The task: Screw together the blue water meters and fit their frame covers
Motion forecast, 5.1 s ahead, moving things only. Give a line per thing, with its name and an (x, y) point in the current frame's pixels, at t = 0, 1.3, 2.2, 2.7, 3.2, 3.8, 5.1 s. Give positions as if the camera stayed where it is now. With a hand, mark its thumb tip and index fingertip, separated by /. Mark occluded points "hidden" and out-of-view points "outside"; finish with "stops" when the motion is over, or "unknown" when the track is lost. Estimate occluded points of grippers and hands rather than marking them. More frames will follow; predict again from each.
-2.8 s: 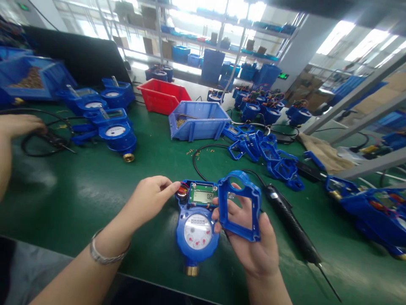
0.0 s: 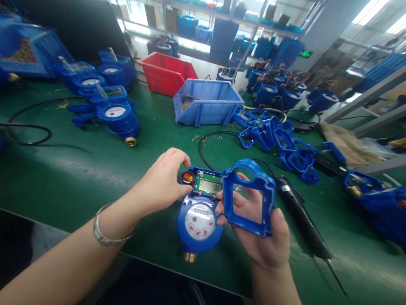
blue plastic frame cover: (249, 197) (202, 181) (204, 183) (203, 183) (203, 184) (208, 184) (202, 184)
left hand: (188, 183)/(191, 165) (201, 185)/(207, 173) (198, 186)/(200, 166) (184, 194)/(198, 165) (199, 184)/(199, 170) (205, 189)/(201, 170) (197, 187)/(204, 184)
right hand: (277, 207)/(245, 186) (202, 198)/(198, 167) (201, 200)/(197, 168) (203, 200)/(198, 170) (206, 201)/(201, 171) (223, 165)/(206, 175) (215, 194)/(209, 177)

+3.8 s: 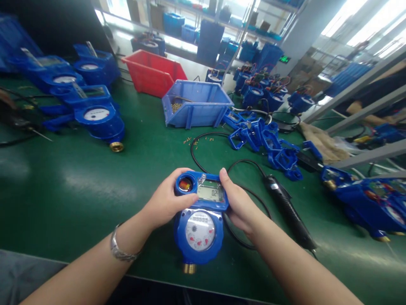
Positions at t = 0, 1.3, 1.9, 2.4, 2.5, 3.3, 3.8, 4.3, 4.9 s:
blue water meter with brass fittings: (199, 224) (194, 225) (215, 193) (204, 207) (202, 210) (202, 202) (189, 188) (186, 180) (185, 180)
blue plastic frame cover: (202, 189) (196, 189) (209, 225) hidden hidden hidden hidden hidden hidden
left hand: (200, 195)/(194, 174) (191, 193)/(198, 189) (194, 221)/(195, 164) (183, 183)/(200, 202) (193, 194)/(201, 204) (198, 201)/(202, 196) (182, 183)/(191, 183) (178, 173)/(187, 179) (177, 176)/(187, 179)
right hand: (216, 168)/(200, 179) (211, 200)/(203, 181) (227, 227)/(232, 172) (218, 229)/(223, 222) (216, 240)/(216, 228) (209, 205)/(206, 202) (216, 157)/(209, 147) (200, 131)/(204, 128) (212, 144)/(211, 146)

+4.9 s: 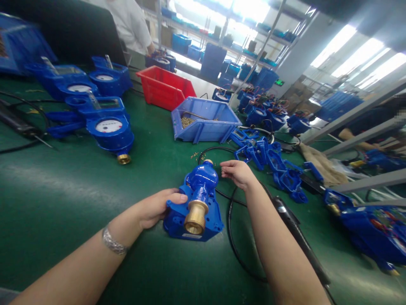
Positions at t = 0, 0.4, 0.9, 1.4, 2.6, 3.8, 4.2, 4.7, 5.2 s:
blue water meter with brass fittings: (197, 202) (196, 203) (196, 203) (196, 203) (197, 202) (193, 194) (192, 194) (198, 198) (211, 215)
black corded electric screwdriver: (301, 237) (301, 237) (301, 237) (301, 237) (301, 237) (301, 237) (301, 237) (286, 217) (360, 215)
left hand: (191, 199)/(197, 201) (191, 199)/(197, 202) (191, 198)/(197, 201) (191, 198)/(198, 200) (192, 199)/(198, 202) (195, 198)/(198, 198) (195, 197)/(197, 198) (196, 198)/(198, 197) (209, 214)/(210, 212)
right hand: (219, 161)/(218, 163) (227, 179)/(230, 183) (215, 195)/(213, 199) (218, 199)/(213, 200) (227, 186)/(223, 185) (196, 225)/(189, 225) (195, 225)/(191, 222) (286, 210)/(292, 200) (340, 221)/(372, 210)

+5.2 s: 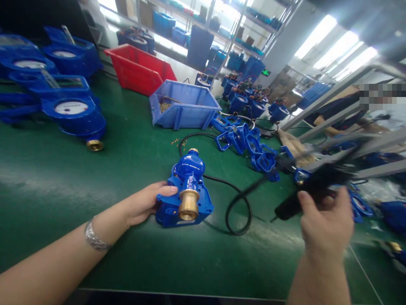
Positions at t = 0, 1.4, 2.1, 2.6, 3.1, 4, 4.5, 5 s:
blue water meter with brass fittings: (187, 191) (198, 188) (199, 195) (199, 197) (199, 196) (188, 201) (185, 201) (185, 201)
black corded electric screwdriver: (317, 184) (265, 150) (289, 163) (292, 185) (281, 201) (249, 228) (283, 229) (258, 189)
left hand: (182, 189)/(187, 190) (191, 192)/(191, 185) (192, 196)/(196, 192) (193, 196)/(196, 191) (195, 198)/(191, 190) (191, 195)/(193, 195) stops
right hand: (297, 187)/(321, 176) (234, 157)/(241, 149) (277, 162)/(282, 142) (267, 189)/(273, 172) (261, 196)/(267, 182) (222, 255)/(201, 204) (260, 252)/(249, 208) (260, 177)/(264, 134)

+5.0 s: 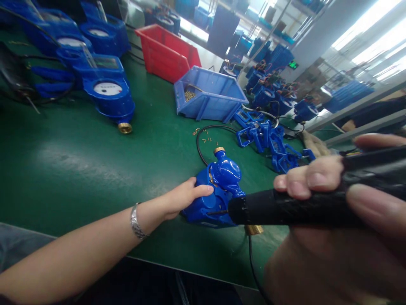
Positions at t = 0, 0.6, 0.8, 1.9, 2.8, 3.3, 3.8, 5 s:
blue water meter with brass fittings: (216, 193) (217, 184) (218, 182) (222, 193) (222, 193) (224, 197) (221, 194) (225, 204)
black corded electric screwdriver: (327, 195) (311, 179) (312, 179) (322, 178) (356, 185) (328, 144) (300, 144) (396, 170)
left hand: (217, 188)/(214, 185) (214, 193)/(212, 182) (214, 194)/(211, 183) (210, 138)/(207, 137) (211, 185)/(211, 199) (215, 196)/(205, 184) (215, 198)/(206, 184) (210, 208)/(197, 195)
right hand: (360, 184)/(365, 136) (269, 174)/(281, 157) (268, 176)/(279, 161) (268, 182)/(278, 156) (363, 200)/(372, 147) (295, 141)/(320, 122) (254, 148)/(270, 137) outside

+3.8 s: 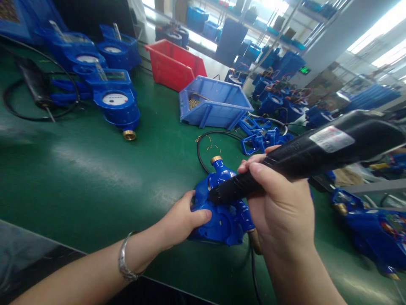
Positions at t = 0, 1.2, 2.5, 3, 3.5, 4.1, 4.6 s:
blue water meter with brass fittings: (219, 208) (223, 218) (220, 231) (244, 263) (219, 243) (218, 239) (221, 232)
blue plastic frame cover: hidden hidden hidden (242, 235) (225, 202) (224, 197) (224, 187)
black corded electric screwdriver: (304, 158) outside (299, 226) stops
left hand: (212, 211)/(205, 194) (206, 221)/(196, 205) (256, 247)/(248, 214) (238, 175)/(236, 196) (201, 170)/(202, 171) (192, 216)/(193, 193) (193, 268)/(214, 210)
right hand: (250, 162)/(270, 150) outside (228, 252)/(224, 209) (283, 208)/(248, 183) (241, 206)/(229, 197) (223, 225)/(241, 183) (230, 210)/(241, 175)

